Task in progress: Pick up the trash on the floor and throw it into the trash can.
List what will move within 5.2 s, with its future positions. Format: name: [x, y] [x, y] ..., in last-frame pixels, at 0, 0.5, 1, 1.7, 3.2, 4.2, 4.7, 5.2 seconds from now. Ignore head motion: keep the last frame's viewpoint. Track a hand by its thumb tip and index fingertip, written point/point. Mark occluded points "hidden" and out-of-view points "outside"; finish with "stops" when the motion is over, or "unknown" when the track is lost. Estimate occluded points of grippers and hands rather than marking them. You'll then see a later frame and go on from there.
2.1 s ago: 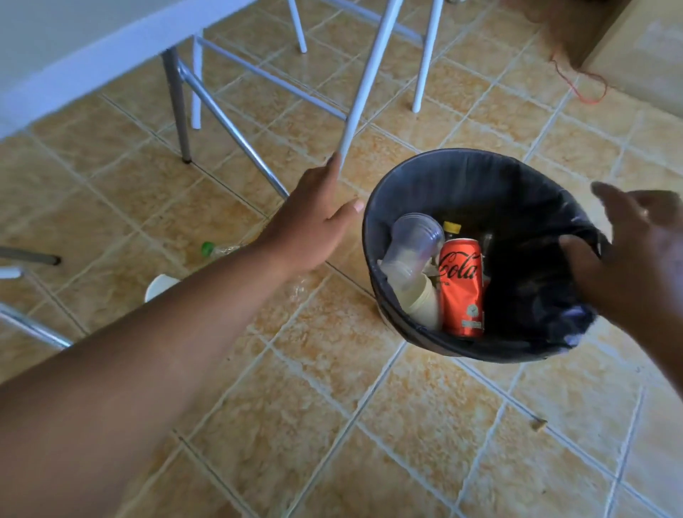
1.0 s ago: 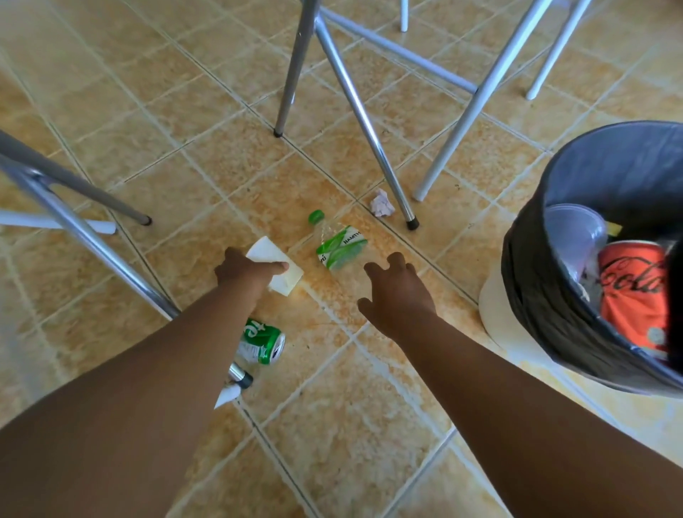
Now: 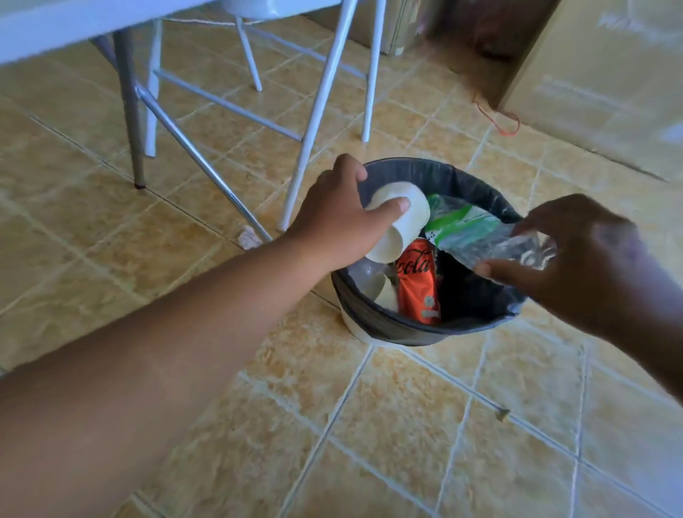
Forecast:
trash can with black liner: [429, 256] [429, 256] [429, 256] [429, 256] [429, 256] [402, 261] [556, 365] hidden
white paper cup: [396, 221] [394, 278] stops
clear plastic bottle with green label: [480, 235] [439, 233] [433, 256] stops
green Sprite can: [115, 394] [115, 394] [123, 391] [133, 340] [380, 220] [330, 100] stops
crumpled white paper: [249, 238] [249, 238] [249, 238] [249, 238] [477, 243] [467, 278] stops
left hand: [404, 195]/[367, 173] [224, 218]/[205, 206] [132, 413]/[137, 354] [161, 330]/[153, 312] [409, 163]/[372, 200] [331, 199]/[331, 183] unknown
right hand: [474, 269]/[513, 242] [402, 253]/[445, 237] [176, 310]/[198, 282] [233, 281]/[234, 246] [495, 260]/[480, 240] [524, 252]/[512, 217] unknown

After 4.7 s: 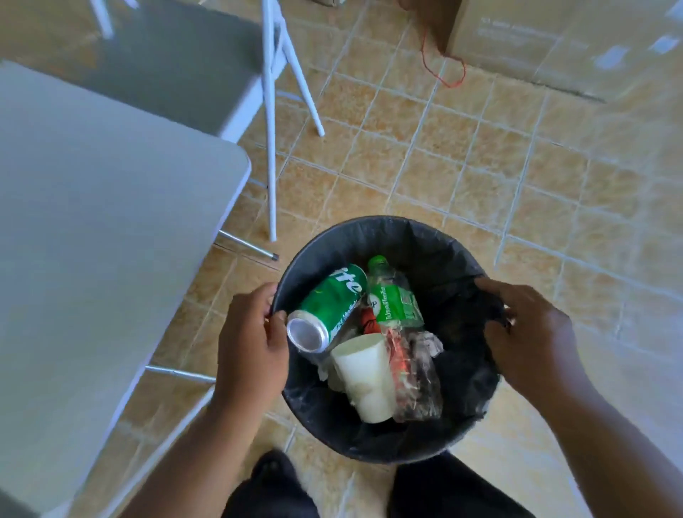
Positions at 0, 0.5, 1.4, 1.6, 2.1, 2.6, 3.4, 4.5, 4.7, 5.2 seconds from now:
trash can with black liner: [386, 340] [590, 333] outside outside outside outside outside outside outside outside

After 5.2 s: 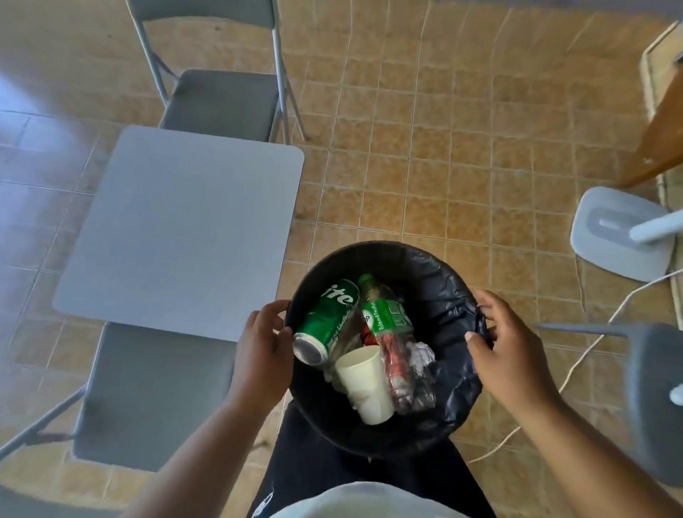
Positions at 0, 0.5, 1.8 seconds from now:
trash can with black liner: [384, 348] [365, 279] [333, 274]
left hand: [282, 325]/[289, 301] [306, 276]/[305, 263] [301, 282]/[293, 273]
right hand: [471, 332]/[475, 288] [411, 271]/[413, 248] [363, 267]/[365, 249]

